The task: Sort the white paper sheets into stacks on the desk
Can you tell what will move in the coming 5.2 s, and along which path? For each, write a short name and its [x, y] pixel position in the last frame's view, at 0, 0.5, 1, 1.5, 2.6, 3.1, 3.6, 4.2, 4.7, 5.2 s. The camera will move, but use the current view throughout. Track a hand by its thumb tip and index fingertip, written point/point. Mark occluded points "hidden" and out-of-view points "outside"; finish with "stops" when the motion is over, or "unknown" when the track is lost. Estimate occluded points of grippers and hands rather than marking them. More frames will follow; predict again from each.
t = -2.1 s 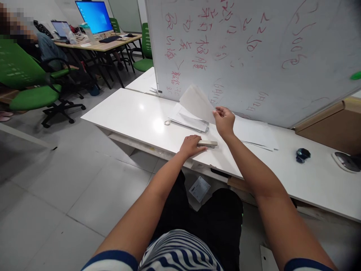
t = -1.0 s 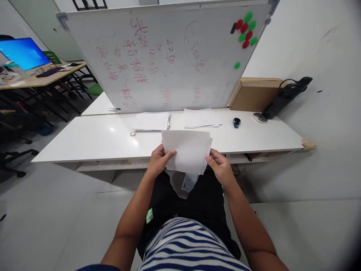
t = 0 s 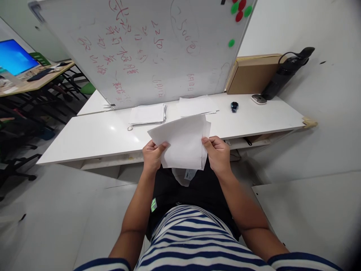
bunch of white paper sheets: [182, 142] [176, 139] [179, 139] [218, 148] [189, 153] [187, 149] [182, 109] [182, 121] [181, 119] [188, 118]
left hand: [166, 143]/[162, 141] [161, 142]/[161, 143] [160, 141]/[157, 152] unknown
right hand: [204, 138]/[203, 145] [202, 137]/[199, 141] [198, 138]/[196, 140] [232, 149]/[233, 148] [204, 148]/[209, 157] [203, 151]/[201, 148] [194, 107]/[191, 104] [187, 123]/[186, 121] [186, 127]/[185, 128] [197, 132]/[199, 124]

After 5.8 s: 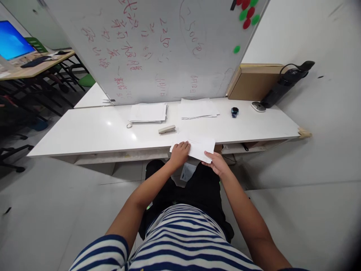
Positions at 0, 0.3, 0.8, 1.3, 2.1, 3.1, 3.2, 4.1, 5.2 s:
bunch of white paper sheets: [197, 148] [198, 148] [189, 143] [182, 129] [180, 130] [203, 138] [201, 142] [189, 143] [192, 146]
left hand: [188, 153]/[191, 145] [187, 156]/[184, 144] [175, 144]/[175, 140] [173, 127]/[174, 124] [173, 128]/[171, 124] [170, 126]/[169, 124] [171, 127]/[171, 128] [180, 122]/[178, 126] [165, 115]/[169, 115]
right hand: [204, 152]/[203, 151] [207, 154]/[207, 153] [202, 147]/[202, 146] [195, 126]/[195, 122] [193, 132]/[193, 129] [211, 144]/[212, 142] [210, 147]/[209, 145] [197, 149]/[197, 148] [202, 151]/[202, 151]

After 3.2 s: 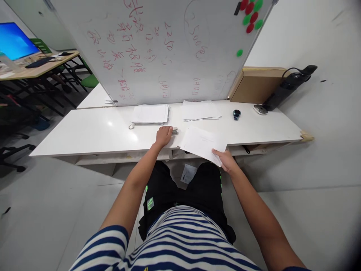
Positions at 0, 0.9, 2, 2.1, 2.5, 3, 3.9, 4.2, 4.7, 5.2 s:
bunch of white paper sheets: [203, 144] [191, 145] [194, 148] [198, 150] [209, 155] [207, 158] [197, 121] [194, 112] stops
left hand: [173, 128]/[173, 130] [182, 124]/[180, 127] [167, 117]/[171, 116] [163, 119]/[167, 120] [162, 132]/[164, 133] [162, 132]/[164, 133] [161, 131]/[164, 134] [163, 132]/[165, 135] [171, 136]/[166, 134] [166, 135]/[165, 132]
right hand: [212, 149]/[212, 147] [199, 150]/[199, 149] [204, 152]/[204, 152] [208, 154]/[208, 154] [219, 161]/[221, 159] [217, 162]/[217, 161] unknown

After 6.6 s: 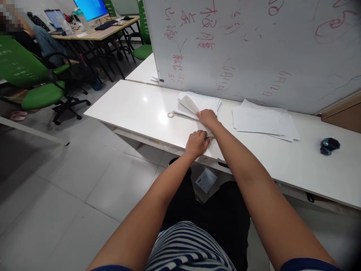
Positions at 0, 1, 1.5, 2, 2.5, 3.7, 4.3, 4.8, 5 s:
bunch of white paper sheets: [191, 106] [192, 107] [191, 105] [248, 125] [254, 179] [249, 185] [275, 146] [245, 149] [272, 156]
left hand: [209, 138]/[207, 135] [208, 138]/[206, 135] [208, 139]/[206, 136] [208, 137]/[204, 126] [240, 161]/[235, 148] [239, 176]/[235, 162] [253, 154]/[239, 137] [244, 149]/[239, 143] [255, 156]/[252, 146]
right hand: [197, 112]/[200, 117] [194, 117]/[197, 115] [199, 112]/[198, 116] [263, 144]/[249, 144] [269, 202]/[255, 190] [266, 206]/[253, 203] [291, 164]/[288, 161] [259, 161]/[261, 158] [266, 158]/[261, 152]

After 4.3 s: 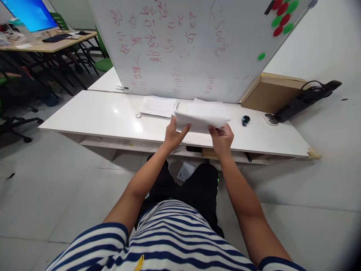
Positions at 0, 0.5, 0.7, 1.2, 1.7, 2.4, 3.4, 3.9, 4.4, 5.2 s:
bunch of white paper sheets: [201, 118] [190, 126] [205, 126] [192, 121] [193, 123] [200, 141] [202, 148] [194, 144] [194, 144] [197, 146]
left hand: [190, 125]/[183, 118] [189, 126]/[187, 124] [193, 128]/[192, 122] [197, 126]/[194, 126] [189, 130]/[187, 126] [198, 152]/[197, 150] [179, 121]/[181, 117] [179, 122]/[181, 119] [180, 123]/[182, 122] [179, 123]/[182, 124]
right hand: [210, 127]/[211, 127] [199, 131]/[201, 131] [203, 129]/[202, 127] [200, 129]/[198, 123] [198, 129]/[198, 127] [200, 156]/[200, 151] [210, 156]/[210, 158] [202, 152]/[202, 153] [203, 151]/[203, 153] [206, 155]/[205, 157]

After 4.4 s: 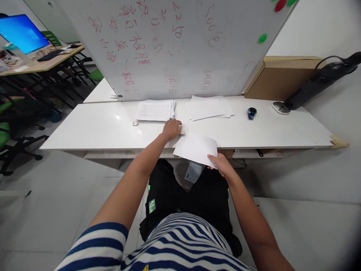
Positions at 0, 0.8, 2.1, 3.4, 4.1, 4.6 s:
bunch of white paper sheets: [196, 149] [200, 153] [214, 134] [188, 101] stops
left hand: [179, 126]/[181, 125] [178, 126]/[181, 127] [182, 126]/[179, 128] [187, 129]/[181, 130] stops
right hand: [207, 155]/[207, 157] [211, 159]/[210, 161] [224, 144]/[223, 141] [203, 105]/[209, 90] [160, 118]/[161, 118] [160, 118]/[163, 119]

